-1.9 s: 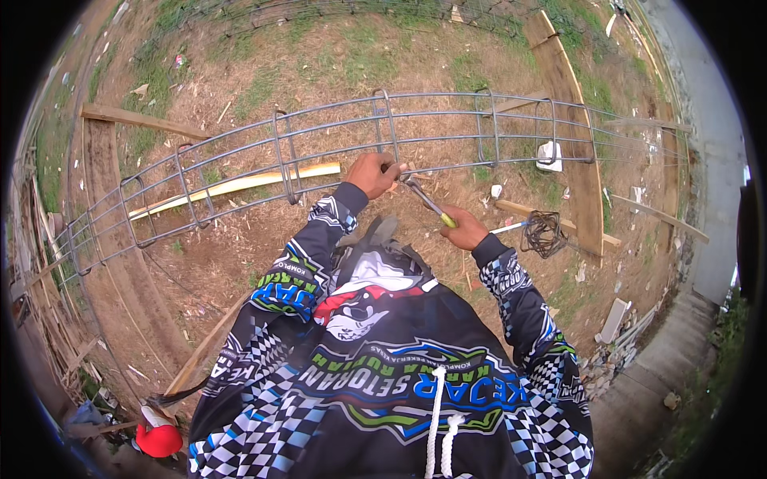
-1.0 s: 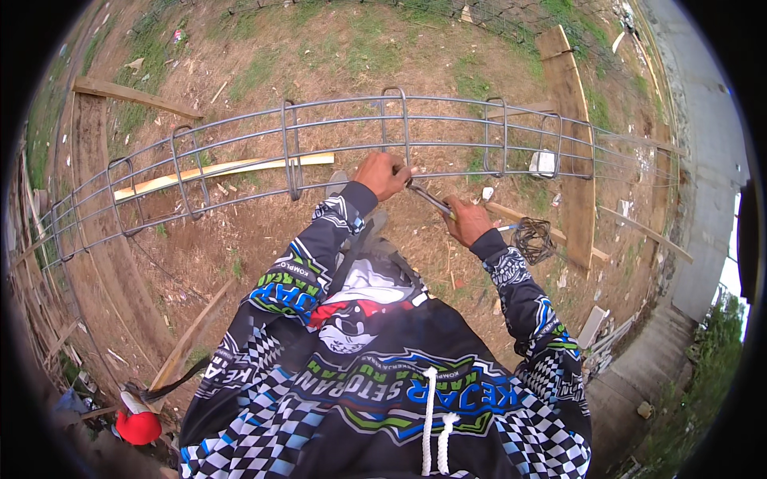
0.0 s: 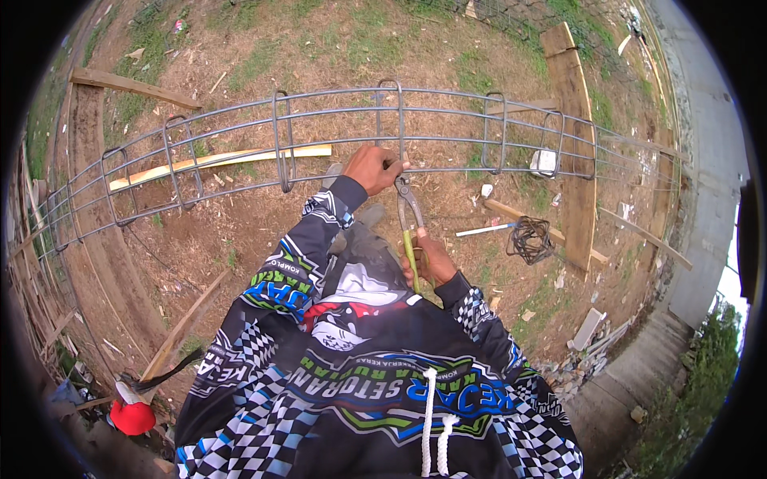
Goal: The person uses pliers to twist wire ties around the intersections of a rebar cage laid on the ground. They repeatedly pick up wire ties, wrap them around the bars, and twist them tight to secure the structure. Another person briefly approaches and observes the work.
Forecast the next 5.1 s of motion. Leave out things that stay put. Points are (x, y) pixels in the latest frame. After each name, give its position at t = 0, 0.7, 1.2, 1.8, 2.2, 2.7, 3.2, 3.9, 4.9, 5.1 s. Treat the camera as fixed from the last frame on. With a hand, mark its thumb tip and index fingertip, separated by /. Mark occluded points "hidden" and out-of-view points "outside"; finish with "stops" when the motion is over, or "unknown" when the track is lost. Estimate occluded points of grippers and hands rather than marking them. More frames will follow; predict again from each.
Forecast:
pliers with yellow-green handles: (411, 228) (426, 224) (424, 223) (422, 218) (420, 217) (426, 212) (416, 209) (415, 228) (605, 290) (614, 292)
thin tie wire: (398, 170) (409, 185) (407, 178) hidden hidden hidden hidden (391, 177) (339, 142) (399, 169)
left hand: (406, 164)/(389, 171) (425, 189)/(432, 190) (426, 182)/(424, 183) (419, 181)/(422, 190) (418, 177)/(419, 187) (425, 175)/(427, 189) (415, 179)/(404, 178) (395, 174)/(391, 177) (340, 140)/(351, 142) (403, 173)/(407, 172)
right hand: (417, 232)/(407, 249) (421, 259)/(424, 254) (415, 255)/(420, 252) (415, 241)/(434, 231) (410, 243)/(426, 234) (423, 237)/(440, 224) (405, 232)/(407, 235) (412, 250)/(400, 218) (544, 289)/(558, 294) (561, 276)/(574, 280)

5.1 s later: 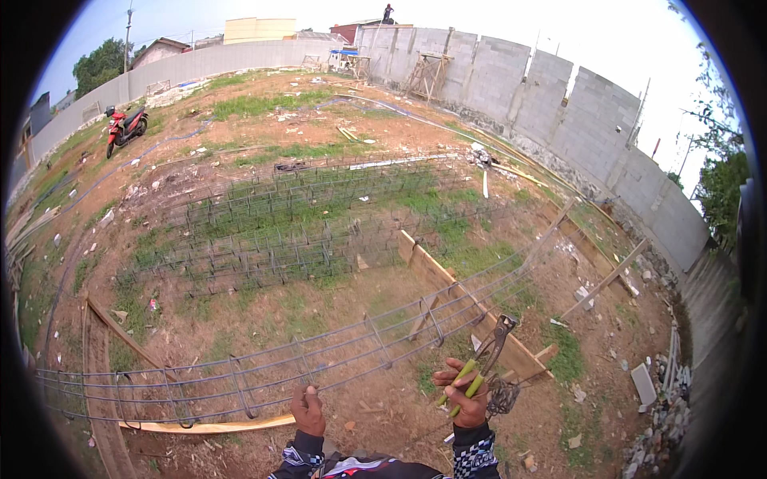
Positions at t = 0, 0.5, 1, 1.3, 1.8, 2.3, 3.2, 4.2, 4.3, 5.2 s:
pliers with yellow-green handles: (478, 362) (373, 359) (360, 352) (362, 354) stops
thin tie wire: (308, 388) (318, 416) (300, 430) (304, 422) (310, 424) (328, 424) (326, 422) (317, 435) (320, 440) (285, 466)
left hand: (310, 389)/(316, 389) (324, 418)/(326, 420) (303, 430)/(308, 434) (309, 425)/(314, 429) (311, 425)/(317, 428) (333, 429)/(331, 426) (316, 419)/(319, 418) (297, 421)/(303, 423) (305, 432)/(309, 432) (268, 459)/(277, 453)
right hand: (446, 391)/(457, 385) (371, 374)/(376, 369) (357, 367)/(363, 358) (358, 371)/(367, 362) (342, 404)/(345, 400) (332, 418)/(329, 415) (333, 426)/(334, 421) (331, 437)/(326, 439) (332, 445)/(329, 449) (297, 471)/(295, 470)

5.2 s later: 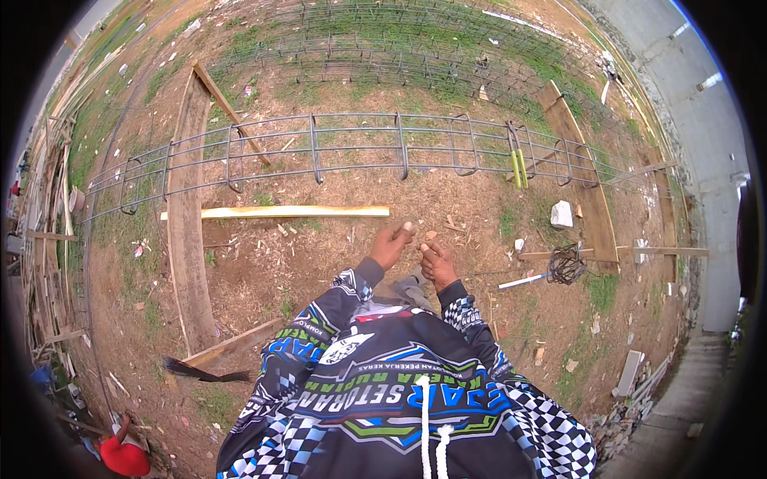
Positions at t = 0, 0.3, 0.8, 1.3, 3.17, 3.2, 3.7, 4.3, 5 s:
thin tie wire: (416, 239) (396, 250) (383, 206) (390, 183) (395, 180) (395, 179) (404, 178) stops
left hand: (410, 226)/(412, 225) (392, 244)/(399, 245) (365, 183)/(363, 179) (388, 167)/(382, 178) (402, 174)/(389, 183) (402, 174)/(389, 184) (410, 171)/(398, 182) (407, 179)/(395, 186) (410, 181)/(398, 185)
right hand: (424, 248)/(419, 248) (400, 260)/(394, 260) (403, 225)/(404, 225) (396, 195)/(393, 192) (401, 182)/(402, 185) (400, 183)/(402, 186) (402, 184)/(401, 195) (400, 184)/(404, 195) (414, 177)/(432, 172)

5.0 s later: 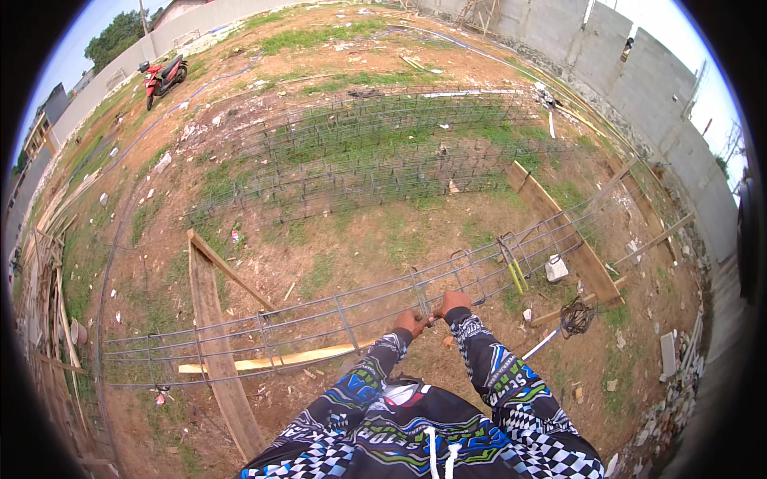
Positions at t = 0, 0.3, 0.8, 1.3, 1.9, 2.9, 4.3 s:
pliers with yellow-green handles: (513, 266) (513, 266) (513, 266) (513, 266) (513, 266) (511, 301) (457, 345)
thin tie wire: (430, 319) (428, 316) (433, 323) (431, 331) (420, 338) (421, 321) (430, 322)
right hand: (434, 315)/(448, 306) (429, 318)/(440, 301) (439, 333)/(441, 322) (435, 344)/(436, 339) (414, 348)/(413, 353) (500, 309)/(503, 303) (467, 367)/(461, 340)

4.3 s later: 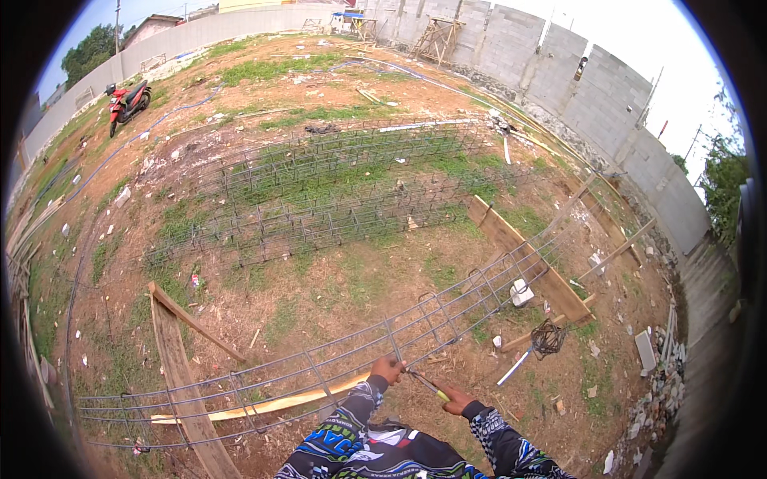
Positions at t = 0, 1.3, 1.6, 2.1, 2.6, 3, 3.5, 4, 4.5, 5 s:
pliers with yellow-green handles: (434, 388) (437, 378) (436, 381) (436, 376) (430, 384) (436, 360) (431, 394) (438, 365) (427, 393) (423, 394)
left hand: (404, 361)/(401, 370) (404, 362)/(396, 369) (408, 363)/(401, 363) (405, 364)/(401, 360) (403, 363)/(402, 359) (403, 360)/(397, 353) (407, 365)/(401, 360) (408, 363)/(396, 359) (406, 363)/(397, 360) (502, 53)/(453, 24)
right hand: (446, 406)/(436, 381) (453, 392)/(439, 369) (452, 387)/(450, 377) (448, 384)/(442, 371) (437, 400)/(441, 385) (447, 368)/(439, 350) (429, 405)/(432, 412) (447, 374)/(446, 357) (435, 392)/(431, 406) (430, 388)/(427, 400)

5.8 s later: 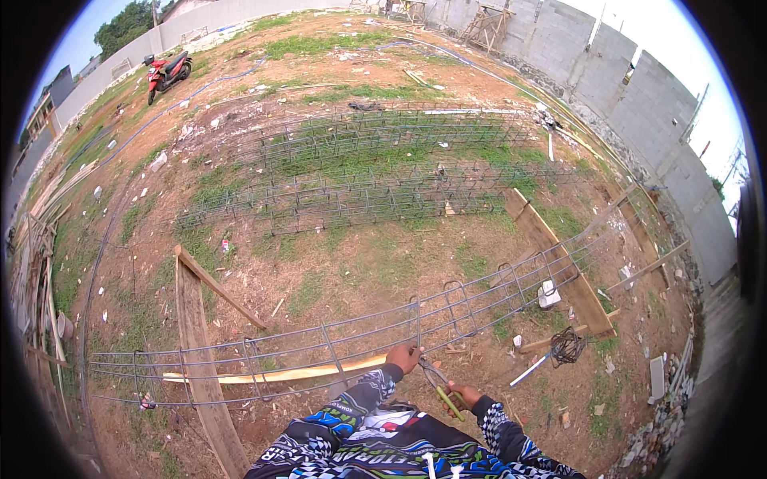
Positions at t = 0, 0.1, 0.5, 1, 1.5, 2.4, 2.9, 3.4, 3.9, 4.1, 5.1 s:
pliers with yellow-green handles: (440, 387) (441, 387) (444, 380) (440, 383) (443, 378) (438, 385) (442, 395) (452, 386) (442, 356) (448, 324) (450, 315)
thin tie wire: (418, 354) (419, 355) (419, 354) (418, 354) (418, 354) (418, 354) (419, 362) (410, 360) (335, 362) (344, 371) (378, 378)
left hand: (424, 349)/(416, 349) (424, 349)/(417, 350) (423, 350)/(415, 353) (423, 351)/(415, 352) (422, 348)/(414, 351) (423, 352)/(415, 352) (427, 369)/(424, 361) (416, 364)/(418, 365) (342, 361)/(347, 362) (349, 371)/(353, 372) (377, 372)/(376, 368)
right hand: (449, 384)/(443, 397) (449, 384)/(442, 397) (446, 391)/(457, 381) (437, 398)/(443, 398) (449, 388)/(455, 384) (435, 405)/(446, 396) (440, 410)/(432, 410) (448, 407)/(437, 384) (433, 368)/(432, 342) (437, 334)/(439, 310) (387, 385)/(378, 390)

